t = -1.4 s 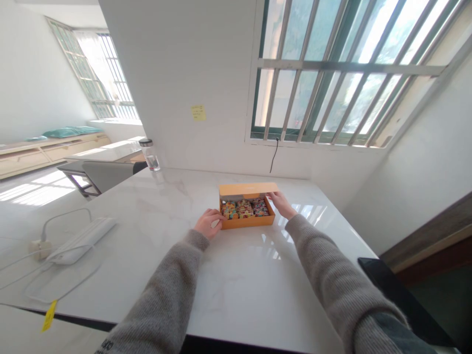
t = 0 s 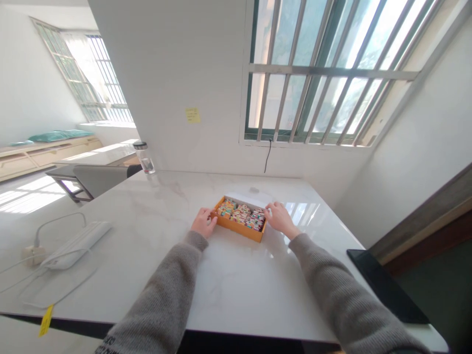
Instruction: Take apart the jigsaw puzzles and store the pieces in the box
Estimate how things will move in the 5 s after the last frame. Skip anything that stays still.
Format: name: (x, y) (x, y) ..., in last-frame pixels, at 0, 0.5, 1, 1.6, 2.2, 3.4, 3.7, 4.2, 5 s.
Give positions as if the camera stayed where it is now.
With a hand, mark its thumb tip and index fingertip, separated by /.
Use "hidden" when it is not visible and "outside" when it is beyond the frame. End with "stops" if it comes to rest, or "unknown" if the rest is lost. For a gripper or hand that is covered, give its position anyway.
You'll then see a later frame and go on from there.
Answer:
orange puzzle box: (240, 217) (241, 225) (247, 223) (253, 218) (239, 214) (204, 214) (210, 214) (230, 208) (256, 197)
pile of orange, teal and green puzzle pieces: (241, 213) (240, 222) (247, 222) (253, 216) hidden (201, 229) stops
left hand: (215, 217)/(216, 211) (232, 227)/(227, 210) (233, 224)/(232, 212) (237, 228)/(238, 218) (236, 219)/(236, 207) (183, 227)/(182, 233) (188, 222)/(189, 230) (213, 219)/(214, 232) (243, 215)/(244, 233)
right hand: (266, 212)/(266, 212) (260, 235)/(259, 232) (273, 266)/(271, 250) (278, 220)/(271, 221) (247, 214)/(236, 217) (204, 234)/(200, 219) (219, 218)/(219, 209) (247, 210)/(242, 205) (273, 220)/(282, 205)

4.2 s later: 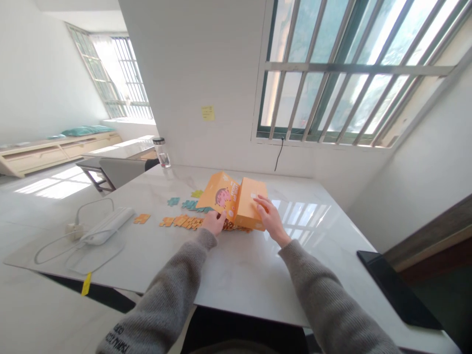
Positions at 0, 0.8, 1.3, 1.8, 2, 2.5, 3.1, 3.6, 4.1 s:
orange puzzle box: (242, 202) (267, 192) (287, 200) (292, 219) (290, 220) (297, 226) (297, 217) (292, 213) (285, 220)
left hand: (225, 211)/(225, 223) (254, 208)/(254, 226) (275, 215)/(269, 222) (272, 221)/(271, 226) (262, 218)/(263, 217) (267, 223)/(266, 226) (273, 237)/(281, 230) (274, 231)/(274, 223) (285, 237)/(282, 215)
right hand: (258, 204)/(253, 200) (283, 215)/(292, 201) (294, 231)/(294, 215) (277, 240)/(276, 221) (279, 237)/(278, 222) (285, 237)/(285, 226) (281, 228)/(289, 221) (301, 220)/(301, 209) (300, 226)/(298, 212)

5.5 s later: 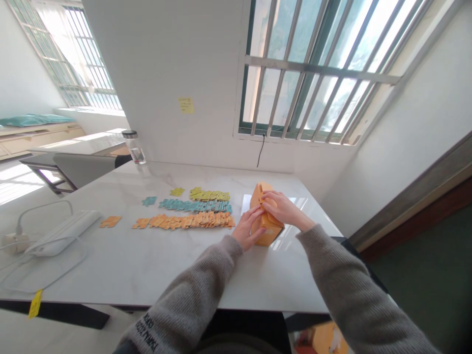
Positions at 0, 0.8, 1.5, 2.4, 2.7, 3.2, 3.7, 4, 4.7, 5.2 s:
orange puzzle box: (265, 215) (266, 215) (264, 214) (254, 210) (262, 212) (264, 212) (303, 207) (312, 208) stops
left hand: (264, 229)/(265, 210) (265, 224)/(263, 204) (265, 225)/(262, 204) (240, 219)/(243, 211) (250, 224)/(252, 217) (248, 219)/(247, 212) (247, 219)/(247, 213) (247, 220)/(247, 213) (210, 218)/(214, 215) (140, 208)/(131, 207)
right hand: (265, 203)/(261, 201) (266, 204)/(262, 201) (263, 211)/(256, 204) (259, 233)/(259, 212) (265, 234)/(261, 217) (252, 233)/(250, 220) (293, 217)/(289, 211) (303, 218)/(299, 211) (245, 229)/(239, 218) (230, 223)/(226, 214)

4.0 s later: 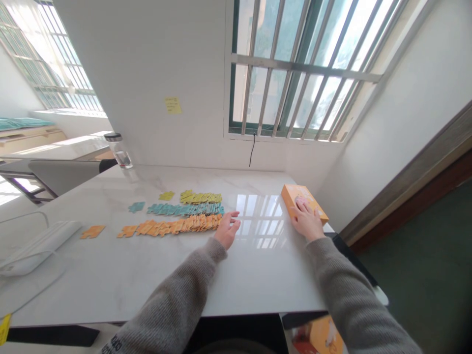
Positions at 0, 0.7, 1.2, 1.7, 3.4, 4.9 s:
pile of orange, teal and green puzzle pieces: (185, 212) (185, 212) (181, 214) (186, 213) (198, 210) (228, 211)
left hand: (239, 221)/(239, 214) (201, 222)/(205, 218) (125, 215)/(116, 215) (151, 221)/(150, 218) (167, 197)/(167, 193) (219, 201)/(219, 195)
right hand: (295, 216)/(291, 209) (237, 231)/(231, 220) (222, 225)/(217, 216) (221, 228)/(214, 218) (227, 217)/(225, 207) (212, 240)/(207, 239)

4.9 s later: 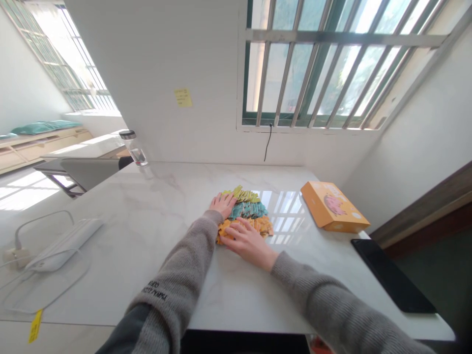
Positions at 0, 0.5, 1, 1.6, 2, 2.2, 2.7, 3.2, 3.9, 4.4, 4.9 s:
left hand: (233, 200)/(233, 194) (223, 195)/(227, 194) (235, 237)/(232, 205) (227, 194)/(228, 190) unknown
right hand: (228, 245)/(222, 243) (237, 229)/(230, 224) (256, 237)/(254, 207) (266, 230)/(267, 200) (268, 221)/(267, 201) (262, 234)/(263, 205) (250, 228)/(252, 201) (259, 229)/(256, 210) (248, 227)/(243, 218) (250, 227)/(243, 218) (252, 226)/(244, 217)

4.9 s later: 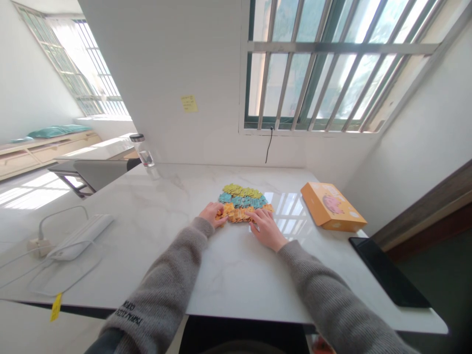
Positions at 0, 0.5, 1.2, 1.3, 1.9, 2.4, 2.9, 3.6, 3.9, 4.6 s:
stack of puzzle pieces: (243, 217) (248, 230) (250, 230) (251, 231) (256, 231) stops
small bunch of orange-backed puzzle pieces: hidden (217, 222) (217, 222) (217, 222) (218, 222) (219, 222) (222, 226) (235, 235) (241, 228) (250, 233)
left hand: (227, 218)/(223, 215) (250, 238)/(243, 230) (246, 237)/(245, 230) (248, 238)/(247, 231) (218, 227)/(218, 214) (219, 226)/(220, 221) (220, 228)/(220, 216) (237, 239)/(232, 233) (236, 232)/(238, 230) (247, 241)/(251, 229)
right hand: (252, 223)/(245, 214) (256, 234)/(247, 230) (252, 236)/(253, 234) (252, 237)/(251, 234) (256, 233)/(252, 227) (256, 234)/(252, 227) (256, 234)/(251, 228) (255, 233)/(252, 227) (257, 228)/(252, 222) (254, 227)/(251, 220)

